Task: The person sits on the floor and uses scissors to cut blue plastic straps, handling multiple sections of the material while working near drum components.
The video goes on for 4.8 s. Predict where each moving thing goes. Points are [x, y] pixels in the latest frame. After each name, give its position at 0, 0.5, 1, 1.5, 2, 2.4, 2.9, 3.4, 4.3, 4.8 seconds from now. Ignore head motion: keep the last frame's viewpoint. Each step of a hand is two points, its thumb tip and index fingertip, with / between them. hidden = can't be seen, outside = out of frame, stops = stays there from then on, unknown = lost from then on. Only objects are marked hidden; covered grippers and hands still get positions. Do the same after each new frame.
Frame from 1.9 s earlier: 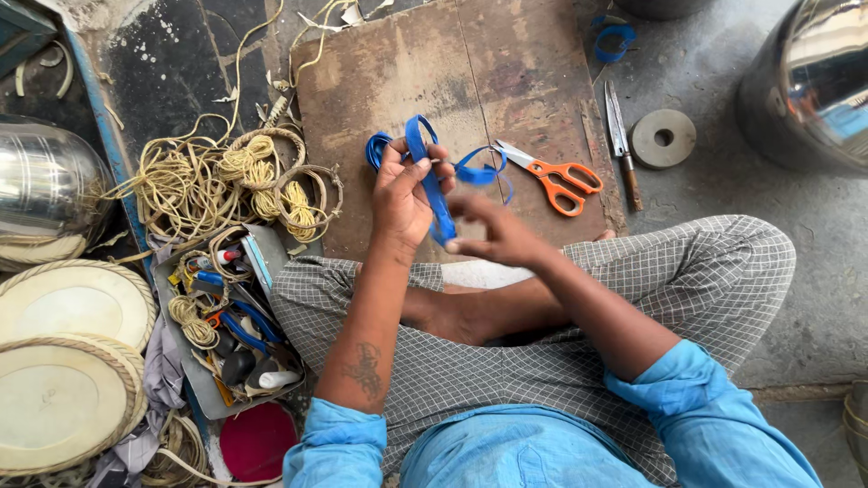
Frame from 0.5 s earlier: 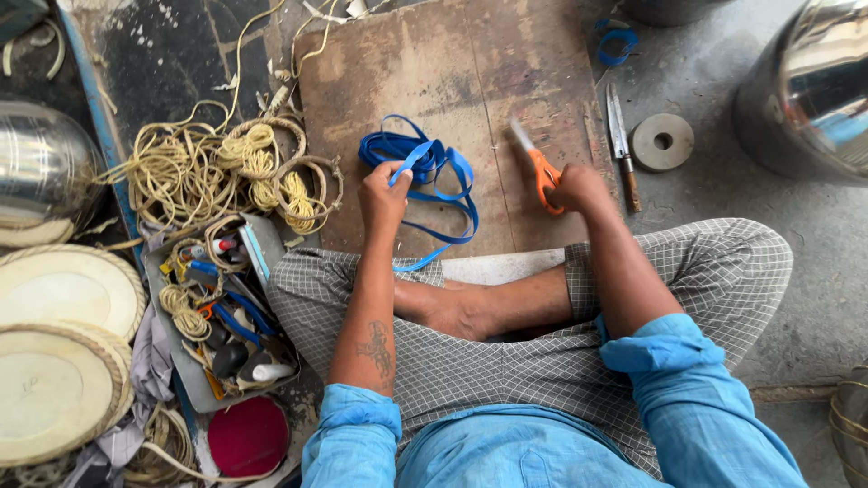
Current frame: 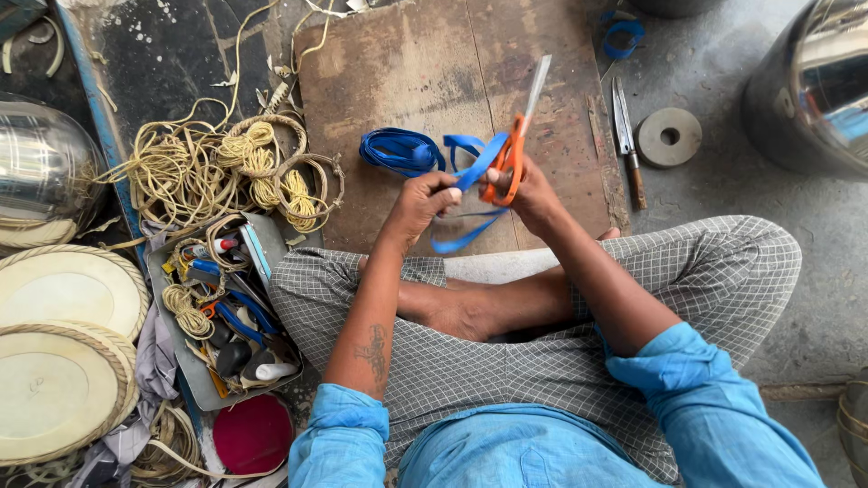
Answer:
orange-handled scissors: [518, 136] [495, 137] [514, 127] [473, 196] [465, 198] [469, 193] [554, 149] [525, 177] [516, 177] [516, 177]
length of blue plastic strap: [471, 183] [452, 180] [445, 169] [446, 159] [459, 166] [462, 165] [441, 155] [372, 158] [531, 144] [499, 171]
left hand: [456, 195]/[459, 193] [423, 170]/[427, 164] [392, 146]/[401, 151] [401, 152]/[406, 151] [425, 167]/[426, 169] [433, 172]/[435, 174] [382, 163]/[381, 157] [321, 154]/[299, 150] [495, 242]/[493, 239] [519, 265]/[513, 261]
right hand: [492, 175]/[494, 166] [481, 184]/[491, 175] [504, 163]/[511, 160] [479, 223]/[484, 218] [464, 233]/[473, 225] [469, 223]/[475, 213] [550, 185]/[588, 162] [535, 204]/[549, 171] [484, 202]/[479, 156] [492, 123]/[490, 114]

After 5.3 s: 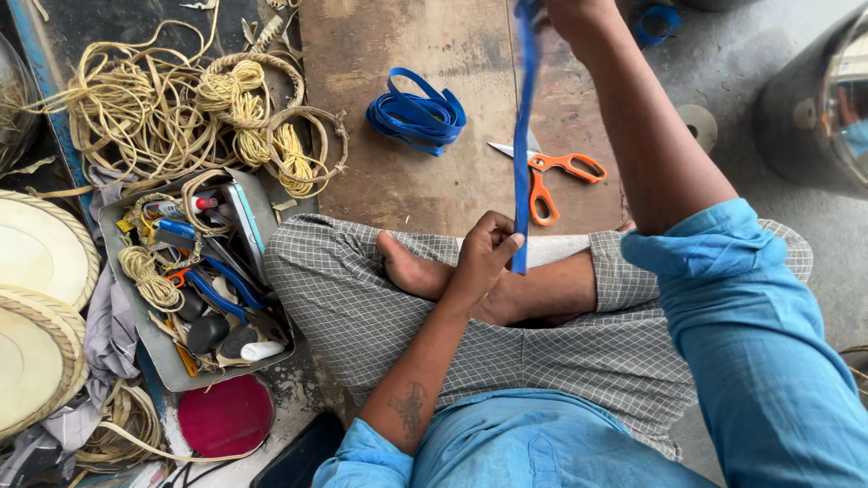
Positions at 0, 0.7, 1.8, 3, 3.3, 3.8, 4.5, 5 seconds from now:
orange-handled scissors: [542, 164] [541, 161] [525, 193] [522, 196] [518, 198] [573, 171] [589, 176] [605, 168]
length of blue plastic strap: [523, 115] [506, 134] [481, 101] [476, 104] [479, 102] [446, 107] [467, 100] [533, 147]
left hand: [522, 236]/[516, 233] [488, 184]/[478, 179] [498, 136]/[483, 124] [499, 142]/[484, 128] [490, 137]/[479, 124] [400, 124]/[396, 101] [442, 132]/[442, 125] [526, 178]/[524, 188]

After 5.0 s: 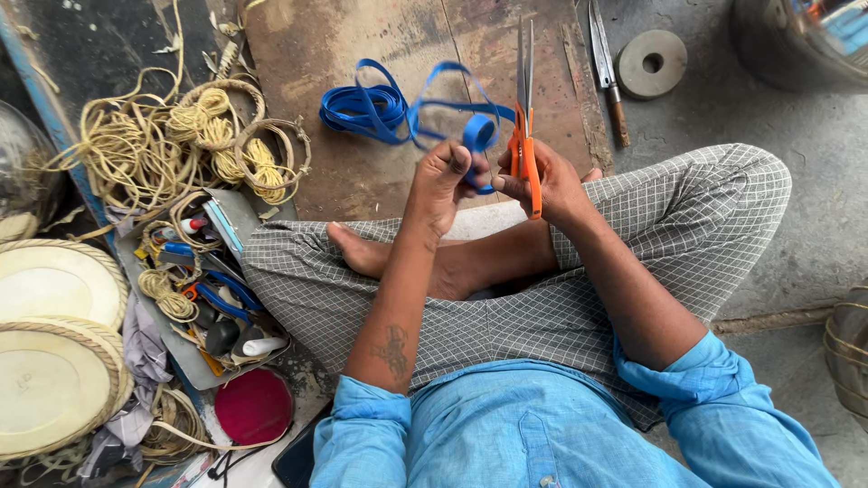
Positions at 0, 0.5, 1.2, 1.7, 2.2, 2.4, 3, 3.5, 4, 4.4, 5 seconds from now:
orange-handled scissors: [523, 129] [522, 132] [483, 179] [478, 177] [482, 177] stops
length of blue plastic strap: [464, 119] [449, 134] [436, 109] [439, 114] [435, 115] [437, 116] [443, 118] [449, 120] [448, 127] [454, 130] [445, 123]
left hand: [462, 151]/[468, 161] [464, 156]/[458, 136] [426, 114]/[423, 113] [438, 122]/[434, 123] [438, 124]/[428, 128] [442, 127]/[432, 131] [442, 126]/[438, 131] [443, 124]/[442, 132] [452, 134]/[447, 140] [454, 133]/[449, 136] [447, 127]/[444, 131]
right hand: [494, 182]/[506, 165] [496, 191]/[493, 173] [477, 225]/[493, 215] [470, 224]/[489, 215] [478, 221]/[497, 218] stops

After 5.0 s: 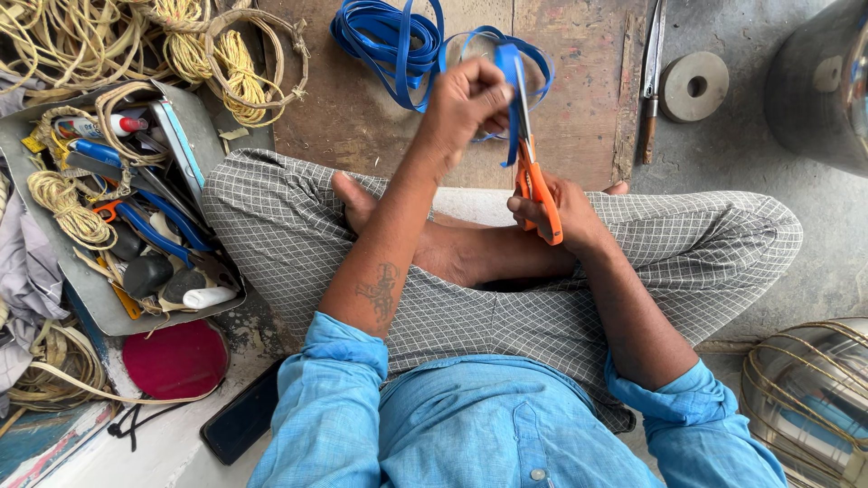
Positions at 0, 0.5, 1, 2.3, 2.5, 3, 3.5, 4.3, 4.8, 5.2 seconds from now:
orange-handled scissors: [528, 155] [526, 155] [530, 152] [554, 166] [539, 168] [515, 164] [520, 154] [522, 148] [524, 145] [515, 150]
length of blue plastic strap: [507, 79] [505, 63] [498, 45] [513, 75] [572, 97] [506, 77] [512, 78] [510, 79] [520, 88] [516, 109]
left hand: [508, 85]/[502, 87] [506, 85]/[501, 90] [514, 93]/[507, 94] outside [514, 49]/[498, 65] [486, 61]/[480, 50] [499, 67]/[493, 70] [505, 85]/[498, 88] [503, 83]/[492, 49] [484, 51]/[483, 62]
right hand: [508, 203]/[518, 198] [512, 206]/[521, 202] [513, 203]/[522, 200] [545, 233]/[540, 222] [538, 224]/[524, 203] [506, 210]/[517, 209] [506, 201]/[515, 197] stops

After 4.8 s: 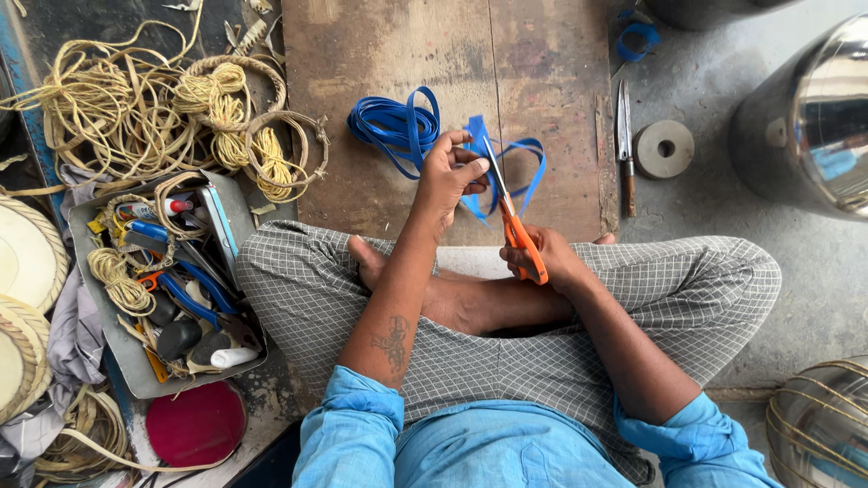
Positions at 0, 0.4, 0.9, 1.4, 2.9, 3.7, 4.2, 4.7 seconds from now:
length of blue plastic strap: [499, 165] [499, 182] [488, 161] [496, 177] [491, 187] [499, 187] [492, 184] [492, 180]
left hand: [485, 162]/[474, 138] [468, 140]/[469, 149] [471, 151]/[466, 153] [480, 161]/[472, 164] [479, 160]/[472, 162] [491, 167]/[483, 168] [477, 155]/[472, 157] [487, 164]/[483, 164]

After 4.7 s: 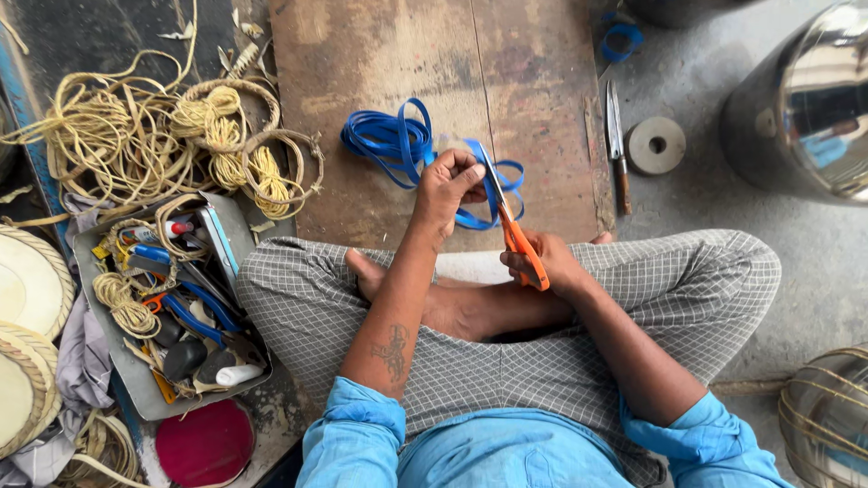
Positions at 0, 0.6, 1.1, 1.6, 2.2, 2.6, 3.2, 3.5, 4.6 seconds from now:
length of blue plastic strap: [486, 183] [474, 154] [471, 130] [474, 133] [480, 140] [487, 151] [485, 157] [498, 177] [493, 174]

